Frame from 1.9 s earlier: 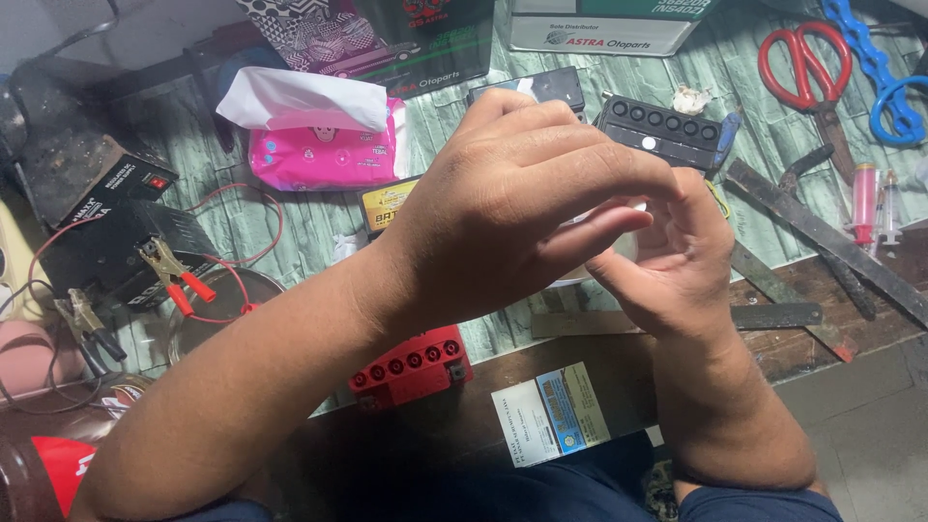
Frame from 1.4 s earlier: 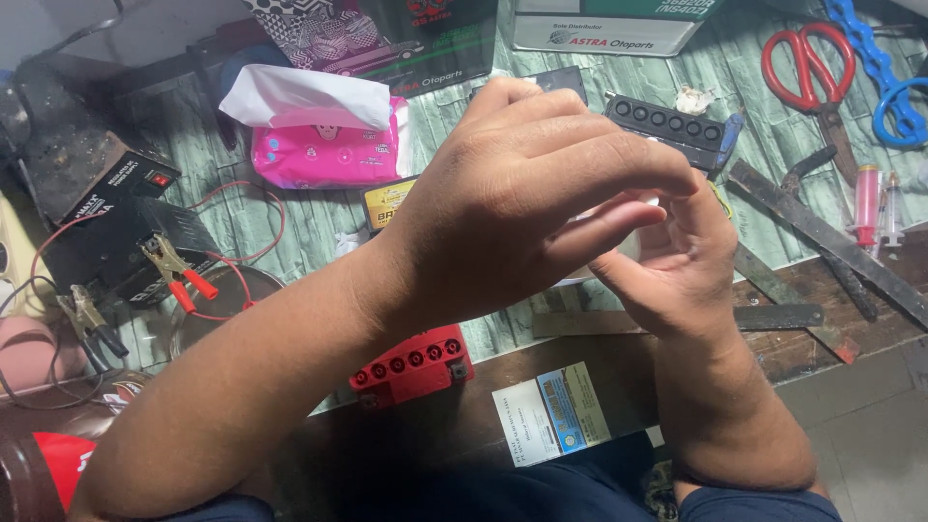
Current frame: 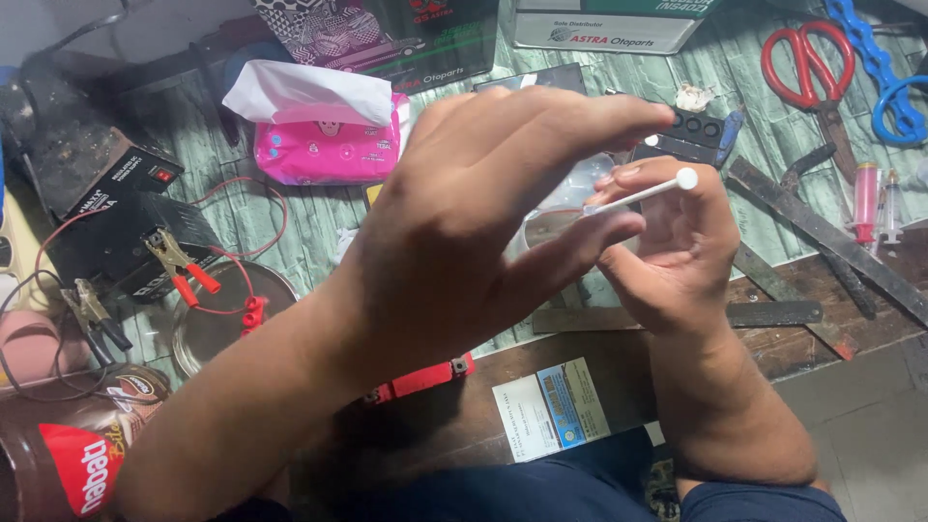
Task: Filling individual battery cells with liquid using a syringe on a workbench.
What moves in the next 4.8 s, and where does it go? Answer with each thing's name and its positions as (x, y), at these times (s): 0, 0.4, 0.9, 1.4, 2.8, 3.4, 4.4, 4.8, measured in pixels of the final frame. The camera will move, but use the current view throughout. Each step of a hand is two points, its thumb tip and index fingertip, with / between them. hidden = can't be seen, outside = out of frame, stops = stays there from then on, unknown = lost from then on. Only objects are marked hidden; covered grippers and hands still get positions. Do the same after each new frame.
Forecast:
thin clear syringe with white plunger: (616, 204) (672, 216) (765, 253) (670, 326) (480, 332) stops
left hand: (630, 221)/(652, 128) (447, 375)/(434, 330) (336, 378)/(328, 356) (345, 389)/(313, 337) (311, 434)/(270, 353) (307, 432)/(267, 351) (289, 428)/(259, 346) (290, 426)/(258, 346)
right hand: (592, 237)/(633, 187) (646, 217)/(733, 183) (729, 252)/(827, 223) (649, 340)/(684, 307) (489, 326)/(551, 312) (486, 326)/(558, 310) stops

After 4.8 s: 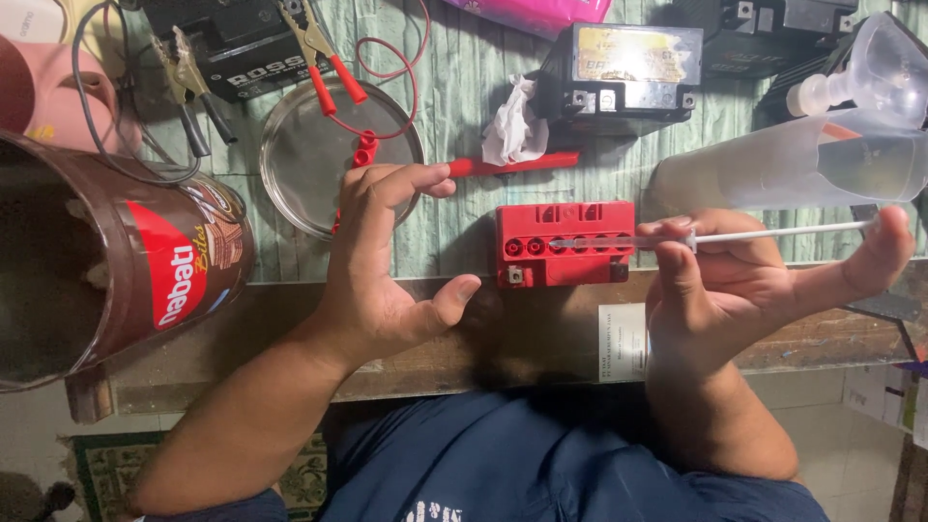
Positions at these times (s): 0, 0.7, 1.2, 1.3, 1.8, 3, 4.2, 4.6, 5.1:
thin clear syringe with white plunger: (686, 239) (689, 239) (707, 233) (691, 232) (659, 228) (670, 230) (623, 237) stops
left hand: (472, 280)/(443, 177) (470, 277)/(439, 174) (502, 293)/(467, 174) (502, 293)/(468, 177) (505, 300)/(466, 184) (503, 296)/(467, 183) (504, 289)/(471, 181) stops
right hand: (676, 236)/(874, 230) (682, 235)/(875, 229) (689, 226)/(919, 231) (673, 225)/outside (651, 220)/(884, 200) (658, 223)/(896, 197) (616, 238)/(770, 214) (617, 237)/(764, 219) (621, 234)/(746, 227)

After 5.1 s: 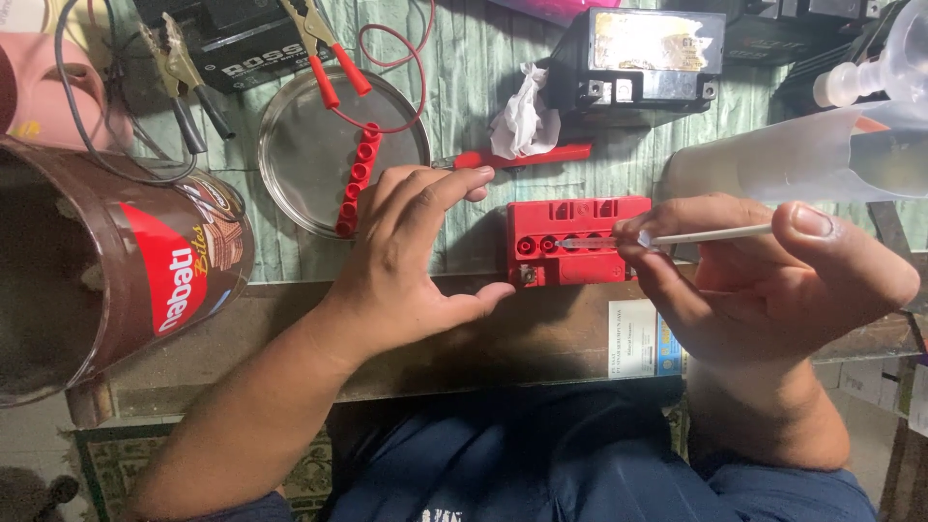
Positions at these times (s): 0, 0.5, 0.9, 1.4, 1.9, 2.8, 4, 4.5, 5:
thin clear syringe with white plunger: (645, 241) (643, 240) (640, 240) (636, 241) (627, 242) (626, 245) outside outside outside
left hand: (510, 289)/(483, 179) (511, 287)/(483, 179) (509, 288)/(483, 180) (510, 287)/(484, 180) (510, 288)/(483, 181) (510, 286)/(484, 183) outside outside outside
right hand: (641, 235)/(787, 235) (637, 250)/(771, 232) (648, 254)/(751, 232) (639, 253)/(728, 211) (633, 251)/(695, 228) (637, 251)/(691, 225) outside outside outside

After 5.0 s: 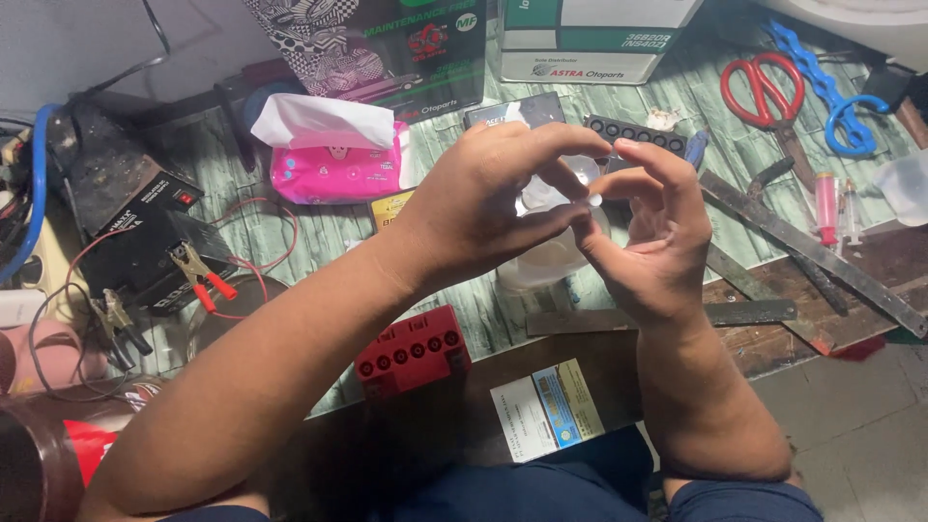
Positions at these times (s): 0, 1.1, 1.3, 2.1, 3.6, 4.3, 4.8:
thin clear syringe with white plunger: (587, 203) (587, 196) (589, 194) (594, 190) (602, 185) (607, 182) (609, 180)
left hand: (593, 207)/(604, 160) (615, 200)/(620, 151) (615, 197)/(622, 151) (612, 194)/(623, 142) (610, 190)/(630, 136) (614, 189)/(633, 133) (621, 186)/(637, 132)

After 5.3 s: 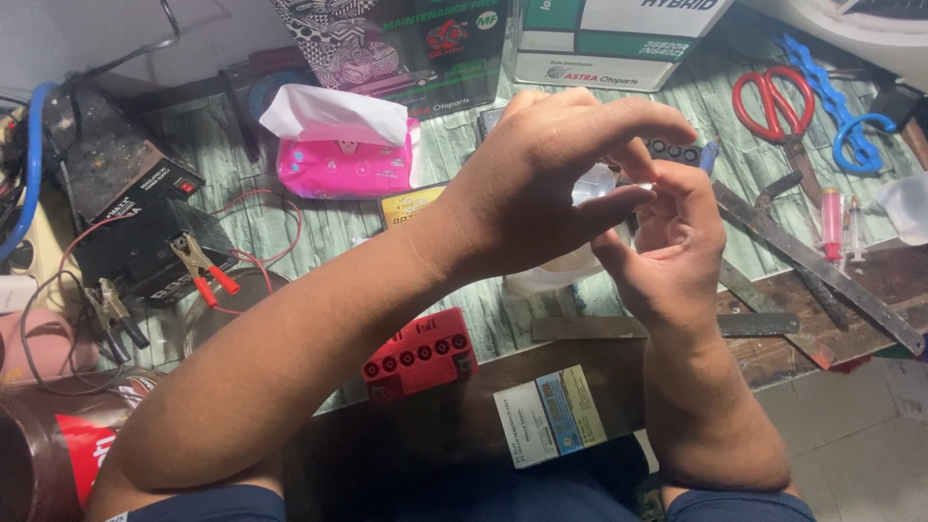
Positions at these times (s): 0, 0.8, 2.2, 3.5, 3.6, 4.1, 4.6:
left hand: (654, 196)/(677, 142) (659, 191)/(683, 141) (671, 191)/(695, 139) (684, 187)/(711, 133) (683, 186)/(714, 132) (683, 185)/(720, 129) (690, 186)/(725, 126)
right hand: (596, 234)/(639, 173) (596, 237)/(636, 174) (589, 226)/(627, 190) stops

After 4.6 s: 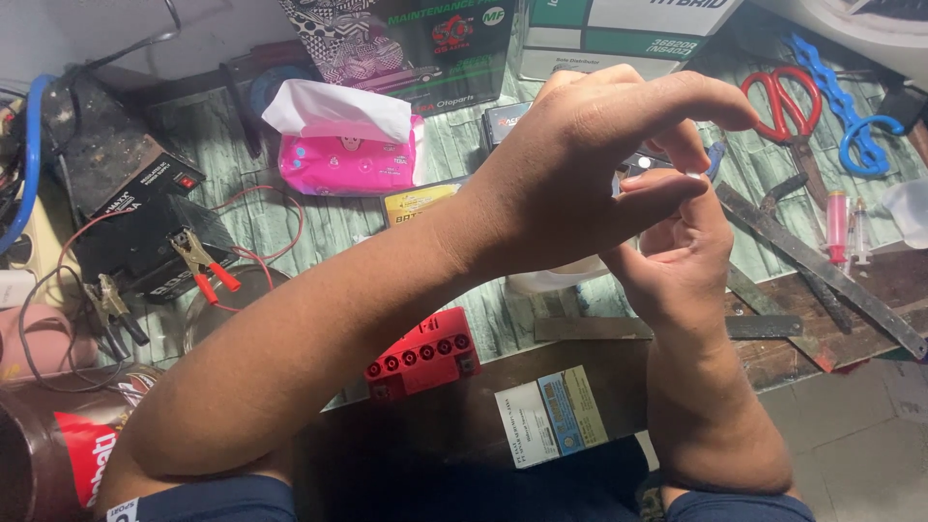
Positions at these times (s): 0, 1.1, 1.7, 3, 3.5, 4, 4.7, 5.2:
thin clear syringe with white plunger: (655, 183) (659, 185) (662, 185) (670, 195) (712, 205) (644, 312) (491, 342) (478, 346)
left hand: (701, 188)/(741, 127) (706, 193)/(761, 116) (685, 195)/(774, 83) (324, 362)/(268, 307) (364, 405)/(348, 311) (404, 416)/(364, 311) (397, 400)/(376, 328) (396, 404)/(380, 325)
right hand: (593, 222)/(630, 190) (589, 221)/(630, 189) (593, 219)/(634, 186) (664, 187)/(824, 173) (743, 211)/(750, 201) (649, 324)/(656, 291) (499, 334)/(546, 317) (498, 338)/(545, 325)

